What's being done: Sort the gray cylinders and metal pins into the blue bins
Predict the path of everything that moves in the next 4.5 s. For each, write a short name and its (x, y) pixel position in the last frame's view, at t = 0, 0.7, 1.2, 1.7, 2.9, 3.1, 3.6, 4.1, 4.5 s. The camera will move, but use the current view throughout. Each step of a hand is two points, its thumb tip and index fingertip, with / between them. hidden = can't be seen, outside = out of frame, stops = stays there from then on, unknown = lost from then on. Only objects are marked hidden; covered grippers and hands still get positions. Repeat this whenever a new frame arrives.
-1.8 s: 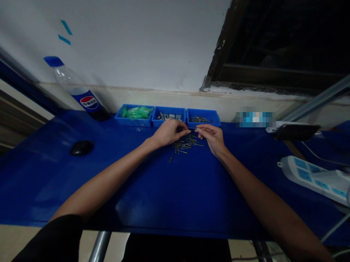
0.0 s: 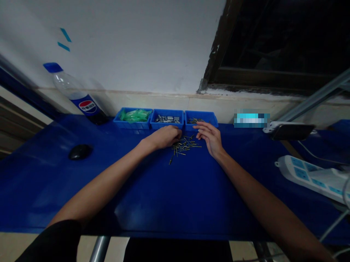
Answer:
left hand: (176, 139)/(178, 141) (179, 141)/(181, 140) (179, 140)/(183, 141) (180, 135)/(184, 136) (177, 138)/(184, 138) (177, 137)/(185, 137) (184, 134)/(188, 129) (186, 134)/(190, 131) (180, 139)/(185, 137)
right hand: (199, 131)/(197, 124) (199, 131)/(197, 124) (199, 130)/(196, 125) (200, 129)/(197, 125) (201, 129)/(198, 124) (200, 129)/(198, 124) (194, 133)/(191, 130) (190, 137)/(189, 133) (197, 129)/(198, 120)

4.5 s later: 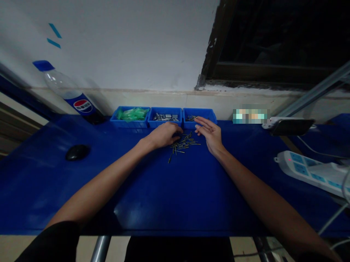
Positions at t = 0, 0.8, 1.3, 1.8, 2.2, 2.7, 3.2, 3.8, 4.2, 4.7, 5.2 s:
left hand: (178, 137)/(183, 135) (182, 132)/(188, 134) (186, 133)/(186, 133) (186, 131)/(184, 131) (182, 133)/(184, 132) (174, 137)/(179, 137) (178, 132)/(185, 133) (183, 131)/(188, 128) (185, 134)/(188, 129) (181, 131)/(186, 130) (178, 142)/(195, 137)
right hand: (196, 127)/(196, 118) (195, 129)/(194, 122) (192, 130)/(191, 126) (190, 133)/(189, 129) (191, 132)/(191, 129) (195, 130)/(195, 118) (195, 129)/(193, 120) (190, 134)/(188, 131) (190, 134)/(189, 131) (198, 124)/(198, 117) (200, 125)/(199, 118)

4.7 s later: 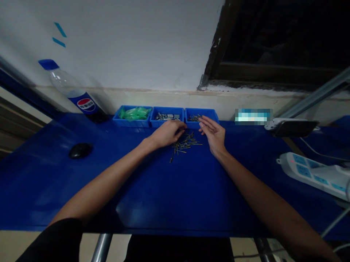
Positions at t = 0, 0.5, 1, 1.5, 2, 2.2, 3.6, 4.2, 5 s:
left hand: (184, 131)/(188, 130) (180, 141)/(197, 137) (178, 136)/(183, 139) (182, 131)/(188, 132) (191, 130)/(186, 130) (191, 132)/(185, 133) (180, 134)/(184, 137) (186, 131)/(190, 125) (181, 138)/(188, 138)
right hand: (201, 124)/(201, 117) (202, 125)/(202, 117) (203, 126)/(201, 119) (202, 126)/(200, 121) (191, 135)/(191, 130) (192, 134)/(192, 131) (202, 126)/(201, 119) (192, 134)/(191, 131) (201, 124)/(204, 115)

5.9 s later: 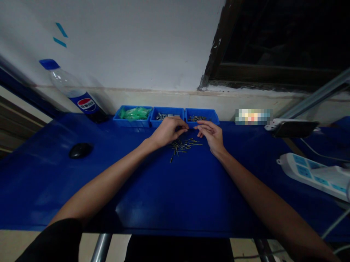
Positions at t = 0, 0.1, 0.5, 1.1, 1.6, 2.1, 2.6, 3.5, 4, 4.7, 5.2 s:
left hand: (186, 130)/(189, 130) (188, 129)/(188, 131) (188, 132)/(187, 133) (172, 135)/(178, 135) (175, 134)/(179, 136) (182, 130)/(188, 127) (177, 136)/(183, 135) (181, 137)/(183, 138) (185, 134)/(186, 134) unknown
right hand: (198, 127)/(197, 122) (196, 129)/(194, 124) (193, 134)/(192, 131) (203, 124)/(204, 120) (200, 126)/(199, 123) (195, 130)/(194, 126) (199, 127)/(199, 119) (200, 128)/(197, 123) (192, 134)/(191, 131) (202, 127)/(200, 117) (202, 127)/(198, 121)

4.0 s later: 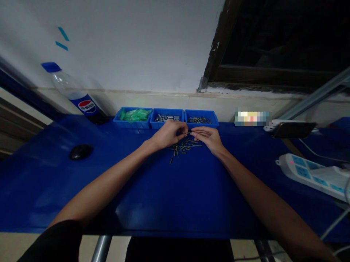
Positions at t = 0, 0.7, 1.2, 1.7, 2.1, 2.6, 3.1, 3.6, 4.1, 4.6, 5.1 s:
pile of metal pins: (183, 147) (183, 147) (183, 147) (183, 147) (183, 147) (183, 147) (175, 148) (183, 139) (187, 135) (190, 137) (190, 137)
metal pin: hidden hidden hidden hidden hidden hidden hidden hidden hidden (187, 130) (197, 125)
right hand: (192, 135)/(191, 132) (202, 128)/(199, 119) (201, 128)/(198, 122) (193, 135)/(191, 131) (201, 127)/(199, 121) (188, 140)/(188, 132) (168, 161)/(177, 134) (178, 145)/(178, 139) (184, 137)/(181, 132) (189, 133)/(189, 130) (201, 126)/(198, 125)

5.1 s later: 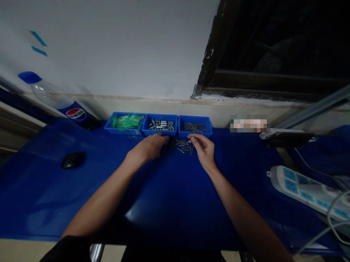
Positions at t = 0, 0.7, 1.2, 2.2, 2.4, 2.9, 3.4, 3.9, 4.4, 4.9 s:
left hand: (158, 150)/(167, 145) (155, 138)/(161, 139) (154, 146)/(162, 147) (169, 145)/(175, 147) (167, 146)/(175, 145) (169, 143)/(179, 139) (179, 141)/(185, 133) (171, 146)/(175, 142) (169, 143)/(175, 143) (177, 142)/(179, 137)
right hand: (192, 138)/(190, 135) (189, 138)/(183, 137) (191, 138)/(186, 138) (195, 139)/(192, 133) (195, 138)/(190, 135) (194, 139)/(189, 137) (186, 143)/(183, 139) (194, 139)/(192, 129) (194, 140)/(191, 133) (186, 143)/(183, 140)

